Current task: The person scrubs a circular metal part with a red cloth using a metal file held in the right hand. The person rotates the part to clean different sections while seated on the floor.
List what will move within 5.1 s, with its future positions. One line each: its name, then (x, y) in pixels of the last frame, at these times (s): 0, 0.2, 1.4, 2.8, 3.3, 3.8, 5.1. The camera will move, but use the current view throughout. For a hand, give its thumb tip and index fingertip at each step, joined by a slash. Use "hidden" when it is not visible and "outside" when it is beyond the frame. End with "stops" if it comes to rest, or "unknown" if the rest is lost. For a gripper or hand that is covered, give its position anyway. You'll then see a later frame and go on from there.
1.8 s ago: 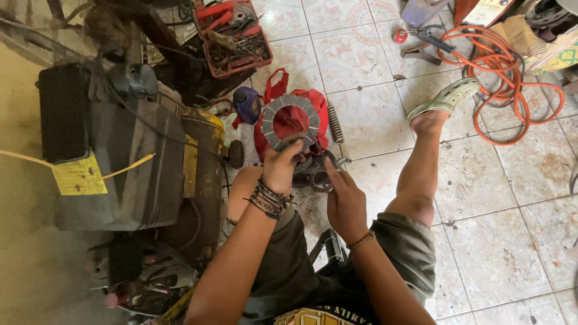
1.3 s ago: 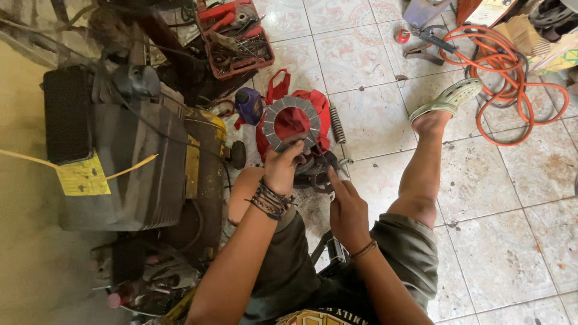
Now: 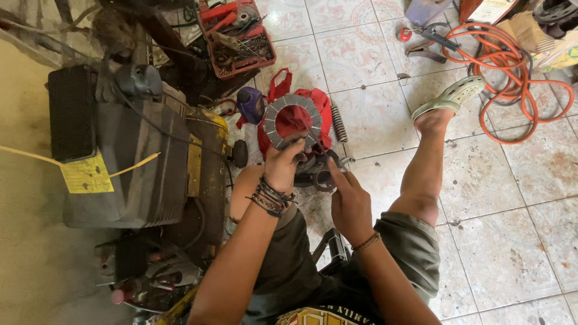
thin hacksaw blade (file): (329, 158) (321, 147) (354, 173) (333, 172) (329, 166) (325, 162) (324, 158)
right hand: (342, 189)/(329, 159) (334, 180)/(320, 148) (368, 203)/(358, 174) (345, 201)/(336, 175) (341, 196)/(331, 168) (337, 192)/(326, 164) (335, 188)/(323, 159)

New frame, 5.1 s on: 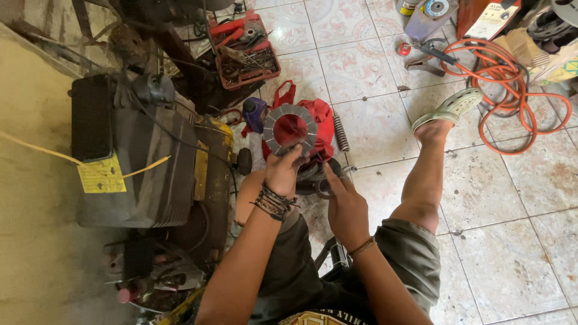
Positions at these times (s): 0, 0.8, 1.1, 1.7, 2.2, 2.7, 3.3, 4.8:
grey segmented metal ring: (290, 130) (300, 134) (291, 132) (301, 135) (291, 131) (290, 131) (290, 131) (295, 135)
thin hacksaw blade (file): (325, 163) (325, 153) (332, 179) (350, 174) (336, 179) (334, 179) (334, 180) (329, 170)
right hand: (336, 192)/(324, 164) (337, 184)/(324, 155) (347, 210)/(333, 181) (357, 197)/(347, 177) (347, 203)/(338, 178) (346, 206)/(337, 181) (348, 207)/(338, 181) (340, 199)/(327, 171)

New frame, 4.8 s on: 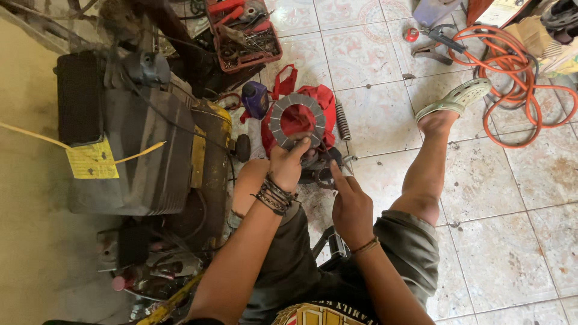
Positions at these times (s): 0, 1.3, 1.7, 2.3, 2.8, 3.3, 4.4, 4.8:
thin hacksaw blade (file): (332, 161) (337, 172) (358, 173) (360, 167) (339, 170) (337, 168) (328, 154) (333, 159)
left hand: (305, 138)/(306, 136) (289, 141)/(289, 141) (306, 136)/(303, 132) (314, 143)/(311, 133) (296, 142)/(292, 131) (299, 139)/(296, 128) (289, 144)/(286, 137) (301, 135)/(296, 128)
right hand: (343, 190)/(330, 161) (353, 202)/(337, 174) (368, 198)/(360, 174) (367, 190)/(363, 165) (350, 197)/(342, 172) (349, 195)/(340, 169) (341, 183)/(328, 155) (345, 188)/(333, 160)

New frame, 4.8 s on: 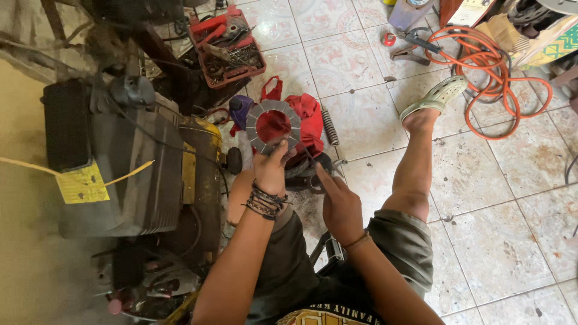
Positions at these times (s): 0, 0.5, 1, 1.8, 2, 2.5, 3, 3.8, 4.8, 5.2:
grey segmented metal ring: (273, 126) (278, 128) (270, 126) (281, 127) (276, 126) (275, 126) (274, 127) (273, 128) (276, 126) (285, 129)
thin hacksaw blade (file): (317, 164) (319, 164) (333, 174) (330, 169) (325, 175) (324, 175) (324, 175) (316, 168) (323, 173) (347, 169)
left hand: (286, 144)/(281, 137) (286, 151)/(284, 144) (282, 149)/(279, 141) (290, 148)/(288, 142) (285, 150)/(283, 141) (283, 151)/(283, 144) (278, 153)/(279, 150) (279, 143)/(280, 139) (289, 145)/(288, 140) (286, 154)/(285, 149)
right hand: (331, 191)/(316, 165) (331, 191)/(319, 165) (347, 203)/(336, 178) (341, 192)/(332, 170) (337, 199)/(329, 177) (337, 200)/(327, 176) (338, 199)/(325, 175) (329, 195)/(314, 169) (338, 201)/(323, 174) (356, 193)/(350, 173)

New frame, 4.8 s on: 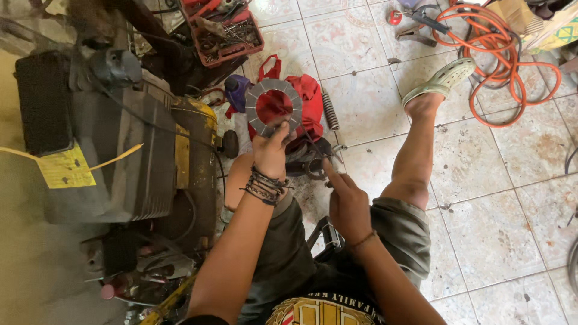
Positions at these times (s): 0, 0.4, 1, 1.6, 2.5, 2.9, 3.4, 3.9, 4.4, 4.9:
grey segmented metal ring: (274, 107) (284, 111) (279, 111) (282, 111) (287, 114) (285, 113) (280, 111) (281, 114) (293, 118) (322, 134)
thin hacksaw blade (file): (323, 159) (349, 156) (332, 159) (326, 163) (314, 139) (317, 143) (315, 142) (362, 157) (357, 146) (358, 143)
left hand: (288, 129)/(287, 123) (284, 138)/(283, 133) (291, 135)/(290, 128) (293, 130)/(291, 124) (297, 132)/(298, 130) (293, 134)/(296, 135) (287, 133)/(290, 130) (289, 135)/(296, 129) (301, 141)/(301, 134) (322, 155)/(327, 148)
right hand: (338, 189)/(323, 161) (357, 181)/(352, 160) (343, 186)/(335, 161) (339, 189)/(328, 164) (325, 165)/(316, 137) (328, 172)/(316, 143) (327, 173)/(315, 142) (371, 183)/(365, 159) (360, 173)/(362, 145) (350, 146)/(369, 118)

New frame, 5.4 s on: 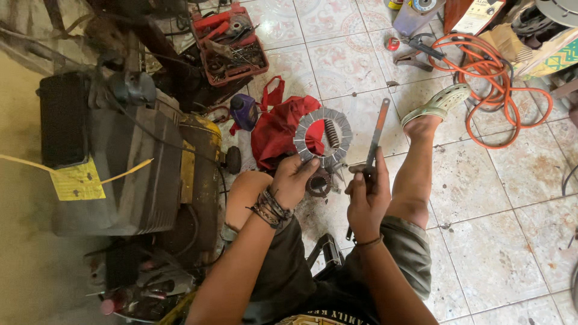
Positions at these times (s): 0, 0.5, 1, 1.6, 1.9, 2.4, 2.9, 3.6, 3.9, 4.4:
grey segmented metal ring: (323, 137) (310, 130) (306, 130) (316, 137) (319, 139) (308, 132) stops
thin hacksaw blade (file): (369, 164) (337, 176) (336, 180) (334, 179) (346, 189) (345, 191) (346, 191) (343, 188) (336, 183) (338, 186)
left hand: (310, 161)/(314, 169) (307, 152)/(314, 162) (303, 151)/(310, 164) (305, 158)/(309, 171) (310, 159)/(311, 172) (304, 153)/(309, 165) (301, 156)/(306, 167) (301, 157)/(302, 171) (300, 153)/(303, 166) (298, 154)/(300, 171)
right hand: (361, 174)/(382, 149) (347, 200)/(341, 177) (348, 207)/(338, 182) (348, 206)/(335, 180) (361, 215)/(346, 191) (360, 216)/(348, 191) (362, 216)/(347, 191) (358, 212)/(342, 188) (352, 208)/(337, 183) (357, 211)/(338, 188)

